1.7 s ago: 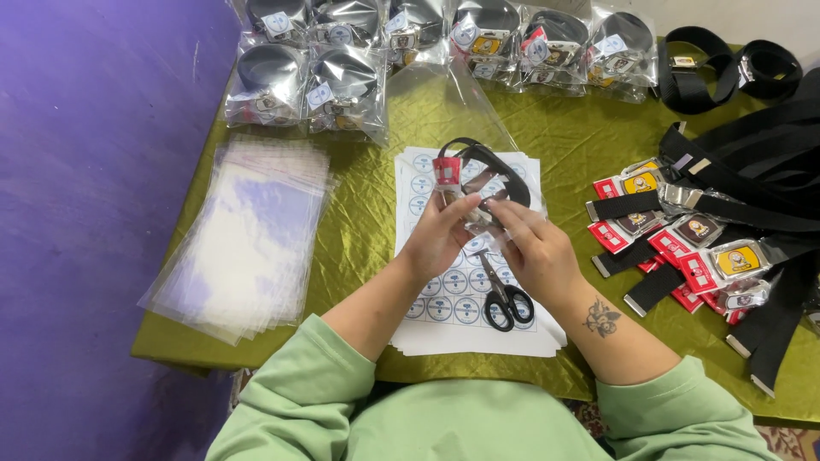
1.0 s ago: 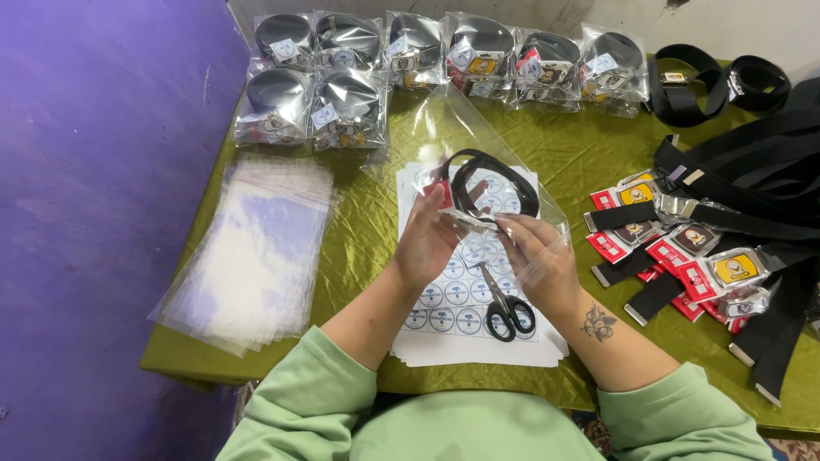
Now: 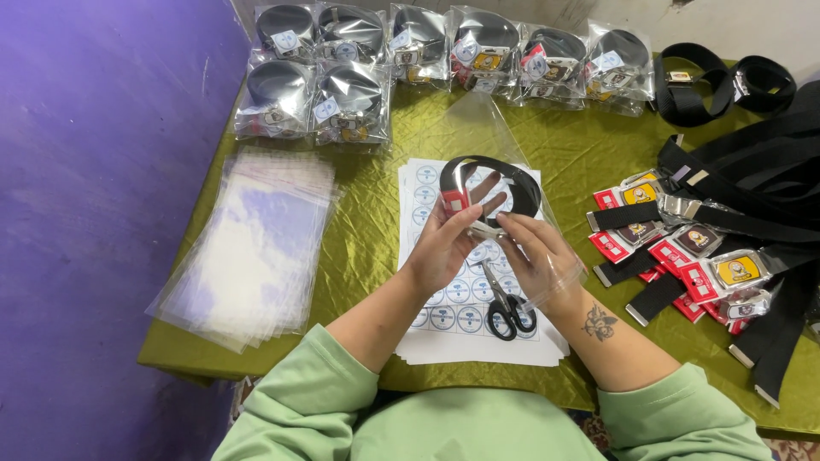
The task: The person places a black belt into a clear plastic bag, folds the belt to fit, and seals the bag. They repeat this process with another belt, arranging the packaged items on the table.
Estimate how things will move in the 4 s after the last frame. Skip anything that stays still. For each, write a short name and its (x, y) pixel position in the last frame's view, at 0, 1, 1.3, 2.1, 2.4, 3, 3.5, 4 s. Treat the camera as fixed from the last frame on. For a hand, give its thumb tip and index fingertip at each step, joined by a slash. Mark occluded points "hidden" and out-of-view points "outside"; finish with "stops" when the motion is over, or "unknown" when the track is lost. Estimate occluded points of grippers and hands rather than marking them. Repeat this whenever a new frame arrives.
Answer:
coiled black belt with red tag: (488, 196) (502, 192) (481, 189) (471, 184) (472, 187) (483, 188) (482, 191) (467, 181)
clear plastic bag: (500, 190) (514, 207) (495, 196) (488, 189) (491, 194) (506, 206) (506, 203) (499, 187)
left hand: (477, 206)/(474, 171) (501, 228)/(499, 188) (454, 188)/(462, 169) (439, 192)/(456, 158) (448, 200)/(462, 164) (468, 207)/(487, 197) (455, 187)/(474, 183) (454, 188)/(461, 176)
right hand: (497, 236)/(497, 218) (501, 234)/(508, 224) (487, 236)/(488, 214) (501, 237)/(510, 206) (494, 238)/(508, 206) (500, 233)/(502, 214) (504, 227)/(504, 209) (523, 216)/(519, 198)

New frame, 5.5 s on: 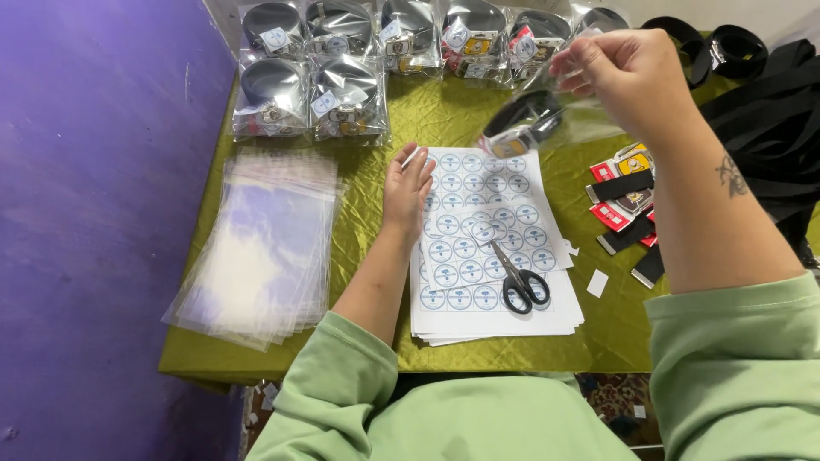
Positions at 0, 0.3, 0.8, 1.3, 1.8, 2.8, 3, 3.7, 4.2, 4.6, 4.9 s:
coiled black belt with red tag: (520, 125) (477, 136) (471, 134) (471, 134) (471, 134) (471, 134) (471, 134) (473, 148) (477, 169) stops
clear plastic bag: (545, 115) (512, 133) (510, 132) (510, 132) (510, 132) (510, 132) (510, 132) (507, 147) (513, 172) (519, 175) (516, 180)
small paper label with round blue logo: (484, 230) (484, 230) (477, 224) (479, 215) (491, 210) (624, 125) (604, 140) (550, 146) (614, 200) (590, 195) (572, 192)
left hand: (422, 154)/(417, 146) (419, 155)/(416, 144) (479, 225)/(476, 205) (472, 212)/(480, 205) (477, 203)/(478, 191) (452, 176)/(452, 172) (431, 170)/(429, 159) (440, 178)/(440, 168) (463, 185)/(445, 152) (466, 198)/(454, 160) (468, 202)/(457, 161)
right hand: (570, 50)/(554, 71) (583, 118)/(579, 127) (520, 284)/(527, 273) (523, 259)/(528, 243) (504, 214)/(501, 194) (622, 141)/(637, 138) (610, 149)/(615, 138) (555, 154)/(560, 143) (625, 206)/(622, 198) (611, 178)/(600, 163) (585, 201)/(576, 197)

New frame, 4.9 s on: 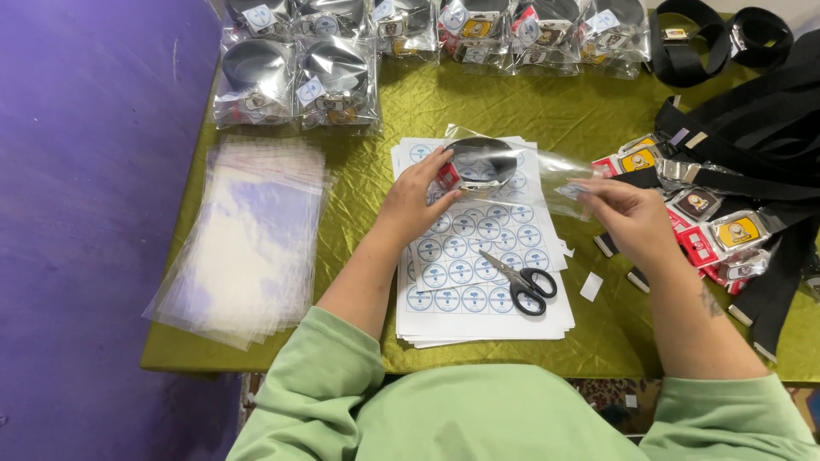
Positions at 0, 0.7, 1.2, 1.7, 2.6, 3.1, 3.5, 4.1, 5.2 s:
coiled black belt with red tag: (478, 165) (481, 180) (477, 183) (485, 185) (484, 187) (489, 186) (490, 189) (491, 187) (463, 157)
clear plastic bag: (515, 173) (520, 190) (520, 192) (523, 196) (525, 198) (526, 200) (529, 201) (530, 202) (508, 146)
small paper label with round blue logo: (571, 191) (501, 201) (498, 199) (480, 197) (467, 204) (465, 204) (465, 205) (464, 204) (466, 183)
left hand: (463, 195)/(453, 151) (454, 192)/(450, 169) (469, 209)/(459, 170) (457, 203)/(457, 186) (473, 222)/(470, 183) (474, 221)/(471, 183) (477, 222)/(474, 181) (478, 221)/(475, 182) (444, 180)/(439, 175)
right hand: (586, 198)/(577, 193) (509, 202)/(496, 199) (507, 203)/(499, 205) (489, 198)/(481, 210) (483, 209)/(478, 210) (486, 205)/(479, 208) (491, 206)/(479, 209) (500, 202)/(472, 201) (524, 183)/(525, 185)

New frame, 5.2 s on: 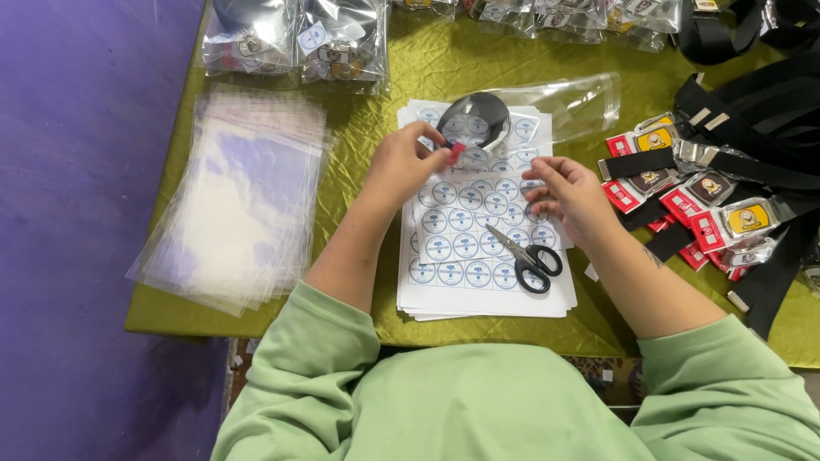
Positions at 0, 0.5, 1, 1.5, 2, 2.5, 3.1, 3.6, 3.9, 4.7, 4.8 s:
coiled black belt with red tag: (474, 129) (476, 139) (474, 149) (461, 155) (445, 147) (449, 145) (467, 151) (470, 154) stops
clear plastic bag: (523, 120) (518, 116) (503, 96) (495, 99) (466, 90) (464, 88) (492, 103) stops
small paper label with round blue logo: (475, 159) (488, 167) (511, 169) (502, 172) (487, 170) (492, 162) (513, 163) (512, 169) stops
left hand: (453, 153)/(446, 148) (444, 135)/(435, 122) (432, 111)/(434, 101) (416, 107)/(424, 112) (387, 102)/(396, 107) (389, 103)/(399, 108) (417, 112)/(422, 108) (419, 110)/(420, 108) (432, 115)/(428, 103) (425, 114)/(417, 112) (423, 113)/(419, 111)
right hand: (536, 161)/(535, 164) (523, 146)/(524, 149) (539, 124)/(542, 128) (533, 135)/(535, 136) (500, 162)/(500, 156) (509, 147)/(508, 140) (540, 124)/(540, 123) (542, 126)/(545, 120) (541, 128)/(550, 122) (548, 128)/(549, 121) (551, 128)/(552, 118)

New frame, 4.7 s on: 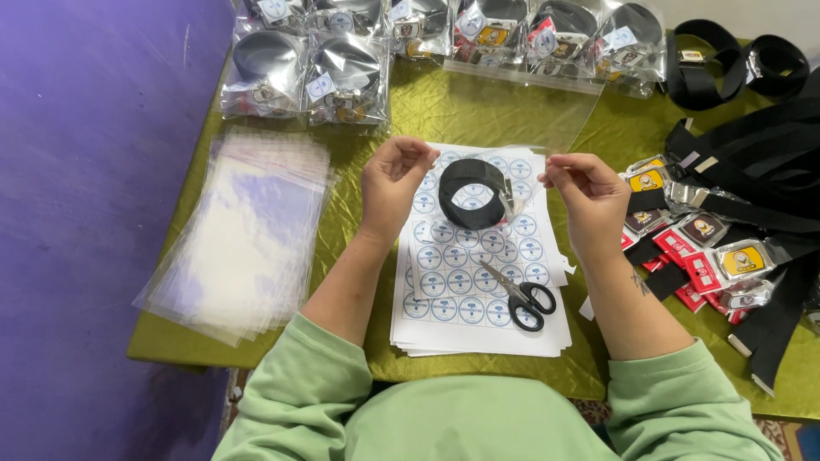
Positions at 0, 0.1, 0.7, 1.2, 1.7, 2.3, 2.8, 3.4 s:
coiled black belt with red tag: (475, 195) (475, 194) (475, 189) (476, 190) (469, 216) (477, 161) (474, 182) (488, 179)
clear plastic bag: (500, 149) (499, 145) (494, 153) (486, 185) (474, 218) (487, 162) (483, 191) (490, 192)
small paper label with round blue logo: (515, 209) (515, 208) (513, 203) (514, 205) (511, 241) (495, 206) (471, 232) (483, 220)
left hand: (435, 153)/(428, 152) (433, 153)/(429, 151) (435, 158)/(436, 143) (435, 158)/(437, 150) (420, 148)/(425, 146) (437, 160)/(465, 152) (446, 163)/(466, 164) (457, 162)/(465, 173)
right hand: (549, 168)/(551, 162) (553, 168)/(554, 159) (550, 171)/(553, 157) (552, 175)/(547, 172) (544, 173)/(543, 171) (566, 171)/(560, 171) (535, 173)/(515, 170) (520, 182)/(508, 182)

